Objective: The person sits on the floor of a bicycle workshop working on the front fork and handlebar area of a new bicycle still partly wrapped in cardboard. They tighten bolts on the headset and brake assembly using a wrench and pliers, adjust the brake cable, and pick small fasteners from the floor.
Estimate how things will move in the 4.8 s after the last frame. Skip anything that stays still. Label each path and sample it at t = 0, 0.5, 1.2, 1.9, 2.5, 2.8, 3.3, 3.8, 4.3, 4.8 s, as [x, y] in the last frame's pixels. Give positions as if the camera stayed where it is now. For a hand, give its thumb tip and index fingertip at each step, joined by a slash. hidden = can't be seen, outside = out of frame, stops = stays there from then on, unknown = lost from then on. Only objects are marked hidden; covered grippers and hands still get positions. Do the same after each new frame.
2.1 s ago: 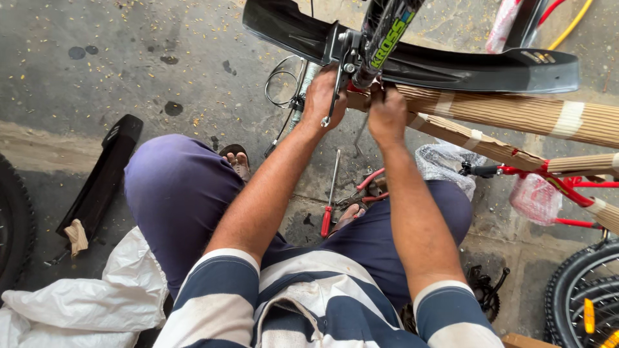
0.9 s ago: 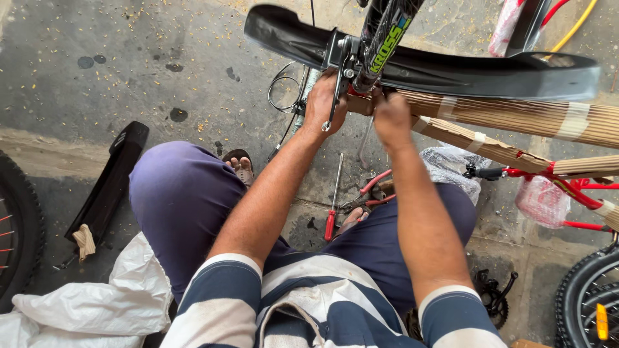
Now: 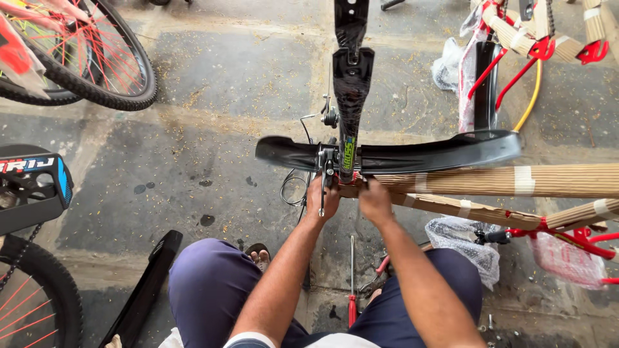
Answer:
silver offset ring wrench: [360, 201] [359, 208] [380, 215] [369, 211] [371, 217] [368, 216] [375, 221] hidden hidden hidden
cardboard-wrapped bicycle frame with black fork and mudguard: [347, 159] [351, 160] [355, 164] [353, 163] [350, 165] [346, 165] [344, 166] [335, 167] [339, 164] [342, 168]
left hand: [336, 176]/[337, 179] [336, 180]/[338, 182] [336, 185]/[339, 183] [337, 184]/[339, 185] [336, 185]/[337, 187] [334, 186]/[335, 185] [333, 186]/[335, 186] [331, 186]/[335, 183] [338, 191]/[339, 189] [333, 188]/[334, 185]
right hand: [360, 173]/[364, 182] [366, 174]/[363, 178] [359, 180]/[360, 193] [360, 183]/[361, 193] [361, 184]/[363, 190] [356, 185]/[357, 195] [357, 186]/[355, 197] [358, 184]/[358, 188] [359, 191]/[365, 186] [362, 184]/[362, 189]

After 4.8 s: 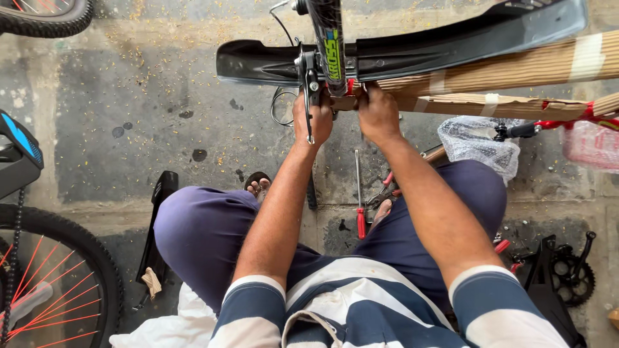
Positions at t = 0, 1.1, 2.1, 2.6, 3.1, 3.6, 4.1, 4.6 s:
silver offset ring wrench: hidden [388, 123] [369, 121] [372, 116] [371, 116] [375, 121] [378, 124] [386, 121]
cardboard-wrapped bicycle frame with black fork and mudguard: [334, 64] [350, 60] stops
right hand: [360, 82]/[360, 88] [362, 88]/[360, 96] [371, 80]/[369, 88] [375, 85]/[371, 89] [370, 84]/[370, 88] [369, 86]/[371, 99] [368, 88]/[363, 98] [365, 90]/[362, 96]

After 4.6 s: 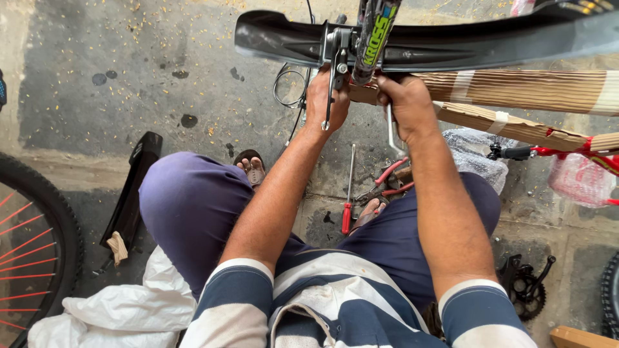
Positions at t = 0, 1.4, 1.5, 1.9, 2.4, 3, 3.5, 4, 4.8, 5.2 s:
silver offset ring wrench: [390, 120] [378, 124] [382, 121] [408, 123] outside [443, 30] [459, 53] [391, 131] [329, 201] [329, 201]
red-handled pliers: [384, 184] [384, 184] [384, 184] [384, 184] [384, 184] [384, 184] [384, 184] [384, 184] [396, 182] [396, 181]
cardboard-wrapped bicycle frame with black fork and mudguard: [370, 52] [373, 53] [377, 52] [426, 48] [441, 50] [432, 65] [396, 60] [339, 84] [323, 70] [373, 53]
left hand: [341, 81]/[345, 79] [342, 81]/[347, 76] [342, 84]/[348, 76] [370, 73]/[372, 66] [377, 68]/[379, 63] [372, 80]/[374, 74] [354, 82]/[356, 70] [338, 88]/[333, 83] [335, 95]/[338, 88] [350, 78]/[349, 84]
right hand: [374, 84]/[370, 89] [380, 80]/[375, 88] [384, 81]/[380, 91] [413, 113]/[414, 112] [422, 31]/[431, 10] [392, 52]/[419, 30] [374, 42]/[392, 27] [425, 126]/[426, 110] [372, 174]/[402, 187] [405, 166]/[402, 172]

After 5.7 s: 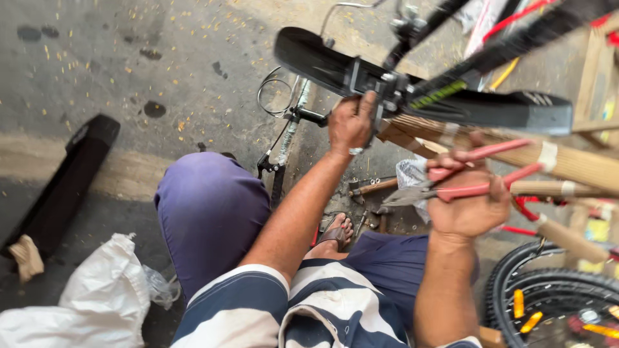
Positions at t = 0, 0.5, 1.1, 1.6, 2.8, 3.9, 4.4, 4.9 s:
red-handled pliers: [455, 181] [475, 59] [460, 68] [458, 68] [447, 75] [418, 63] [445, 179] [348, 206]
cardboard-wrapped bicycle frame with black fork and mudguard: [424, 99] [446, 103] [449, 109] [448, 104] [369, 88] [329, 78] [324, 96] [320, 114]
left hand: [370, 93]/[367, 102] [385, 105]/[386, 101] [385, 106]/[384, 103] [390, 104]/[386, 104] [348, 86]/[341, 93] [322, 84]/[318, 89] unknown
right hand: [513, 187]/[483, 155] [513, 41]/[514, 26] [492, 61]/[485, 31] [477, 59]/[484, 39] [467, 45]/[467, 38] [404, 41]/[396, 59] [431, 154]/[439, 154] [299, 228]/[296, 217]

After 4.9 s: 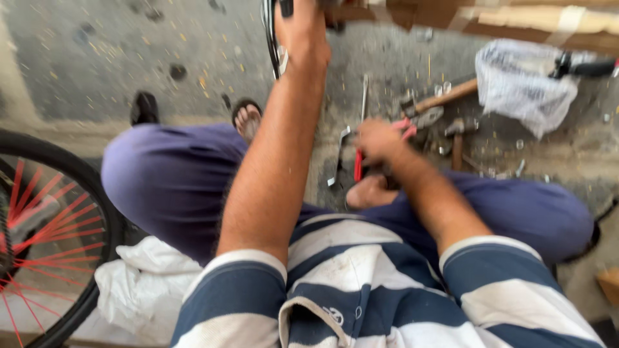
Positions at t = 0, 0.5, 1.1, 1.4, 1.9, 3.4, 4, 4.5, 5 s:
silver offset ring wrench: [339, 157] [329, 122] outside outside outside [387, 35] [386, 20] outside [387, 28]
cardboard-wrapped bicycle frame with black fork and mudguard: [334, 8] outside outside outside outside outside outside outside outside
right hand: [360, 158]/[357, 145] [336, 132]/[327, 118] outside outside outside outside outside outside outside

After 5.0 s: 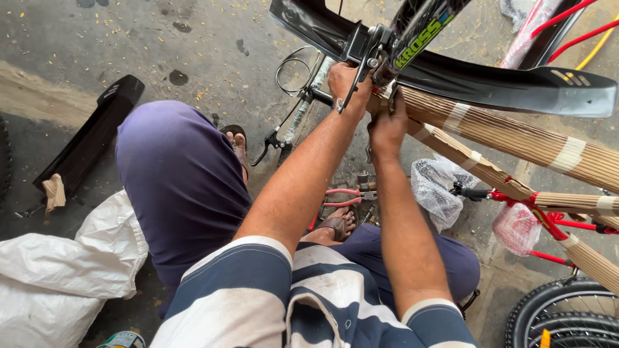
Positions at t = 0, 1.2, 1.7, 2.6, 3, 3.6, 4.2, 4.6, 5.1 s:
silver offset ring wrench: [379, 121] [379, 122] [382, 117] [376, 120] [380, 112] [380, 131] [380, 113] [382, 137] [383, 109]
right hand: [385, 101]/[392, 87] [384, 103]/[390, 87] [390, 104]/[381, 100] [388, 91]/[382, 89] [388, 92]/[385, 87] [387, 103]/[390, 90] [386, 97]/[395, 82] [392, 98]/[388, 99] [384, 105]/[399, 90]

